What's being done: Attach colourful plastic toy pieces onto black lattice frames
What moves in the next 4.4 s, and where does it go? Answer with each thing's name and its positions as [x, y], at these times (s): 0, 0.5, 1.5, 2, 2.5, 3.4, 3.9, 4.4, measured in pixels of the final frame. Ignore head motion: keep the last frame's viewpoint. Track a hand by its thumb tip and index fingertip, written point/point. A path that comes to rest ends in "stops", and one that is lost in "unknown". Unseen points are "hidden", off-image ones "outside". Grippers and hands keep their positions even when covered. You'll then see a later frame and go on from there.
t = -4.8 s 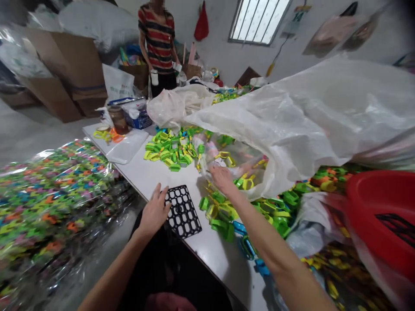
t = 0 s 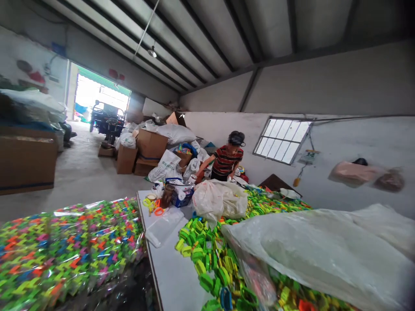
blue toy watch: hidden hidden [238, 300] [233, 296] outside outside outside outside
green toy watch: hidden hidden hidden hidden hidden [235, 292] outside outside

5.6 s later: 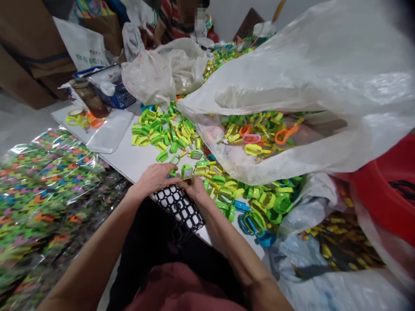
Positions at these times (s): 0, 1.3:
green toy watch: [187, 172] [173, 171]
right hand: [182, 178]/[181, 181] [188, 162]/[192, 163]

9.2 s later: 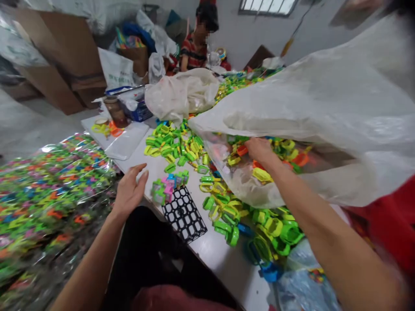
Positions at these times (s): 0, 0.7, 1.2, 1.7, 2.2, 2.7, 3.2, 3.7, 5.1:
black lattice frame: [184, 214] [181, 216] [183, 220] [184, 217] [178, 218] [179, 215] [174, 222] [180, 212] [181, 215]
blue toy watch: [173, 180] [170, 178] [171, 179] [172, 182] [171, 179] [173, 179] [171, 181] [170, 178] [166, 173]
orange toy watch: [226, 170] [193, 194] [186, 196] hidden hidden hidden hidden hidden hidden
green toy watch: hidden hidden hidden hidden [181, 184] [180, 175] [179, 178] [179, 172] hidden
green toy watch: hidden hidden hidden hidden hidden [200, 191] [179, 195] hidden hidden
left hand: [147, 172]/[147, 165] [171, 179]/[172, 171] [182, 199]/[181, 180] [162, 171]/[159, 160] [171, 178]/[170, 170] [172, 181]/[174, 171] [173, 182]/[175, 172] [177, 181]/[173, 170] [182, 177]/[181, 163]

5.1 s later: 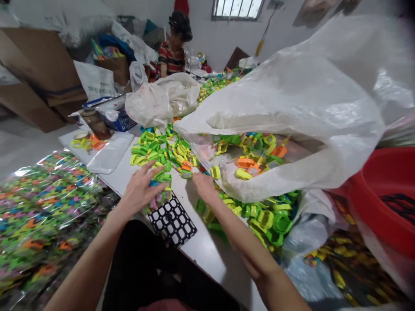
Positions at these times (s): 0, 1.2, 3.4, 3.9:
left hand: [168, 182]/[166, 167] [178, 187]/[174, 169] [136, 178]/[135, 169] [160, 178]/[155, 170]
right hand: [194, 179]/[192, 181] [173, 197]/[172, 197] [188, 158]/[188, 156] [176, 171]/[179, 167]

